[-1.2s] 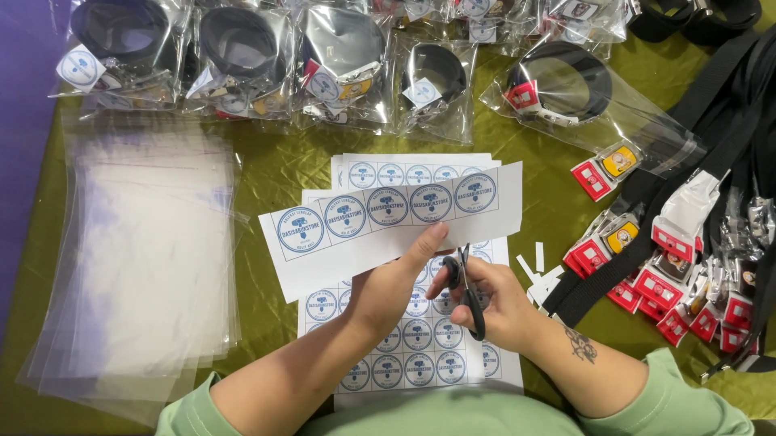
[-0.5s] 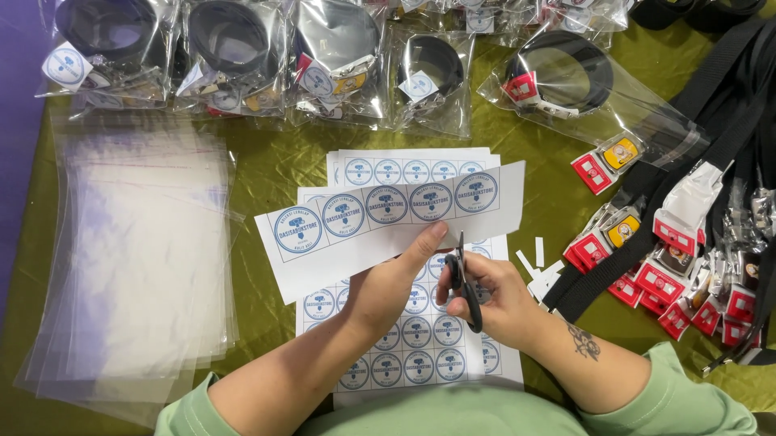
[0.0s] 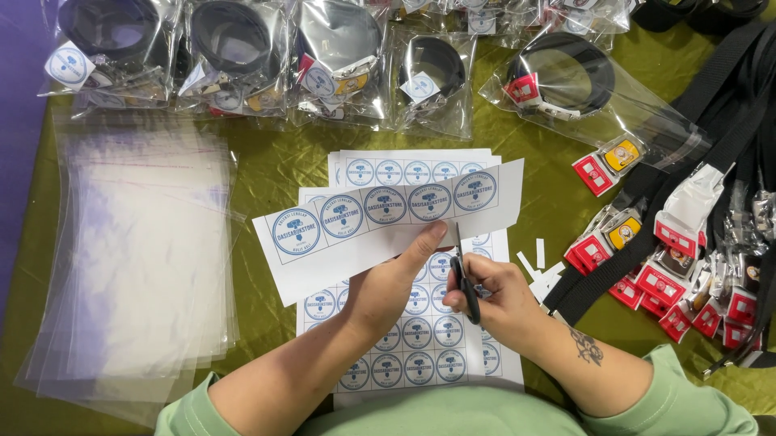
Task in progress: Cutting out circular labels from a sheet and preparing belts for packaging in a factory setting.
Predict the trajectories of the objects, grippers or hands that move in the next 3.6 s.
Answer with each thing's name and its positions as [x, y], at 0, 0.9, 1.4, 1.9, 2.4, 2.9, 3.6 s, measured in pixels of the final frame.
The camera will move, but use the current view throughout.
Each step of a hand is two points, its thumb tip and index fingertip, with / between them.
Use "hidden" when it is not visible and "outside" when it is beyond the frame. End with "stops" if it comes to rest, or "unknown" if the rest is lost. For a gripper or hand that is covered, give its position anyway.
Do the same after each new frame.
strip of round blue labels: [388, 226] [402, 232] [402, 232] [406, 231] [406, 230] [412, 232] [426, 241]
black-handled scissors: [463, 272] [471, 274] [471, 270] [472, 266] [472, 265] [478, 264] [475, 274]
left hand: [447, 200]/[437, 215] [468, 209]/[446, 223] [466, 208]/[443, 225] [467, 226]/[438, 246] [468, 222]/[435, 240] [477, 201]/[447, 231] [438, 224]/[430, 227]
right hand: [436, 292]/[444, 293] [443, 293]/[447, 286] [443, 292]/[447, 289] [445, 289]/[450, 285] [448, 287]/[452, 287] [451, 283]/[455, 283] [457, 305]/[463, 304]

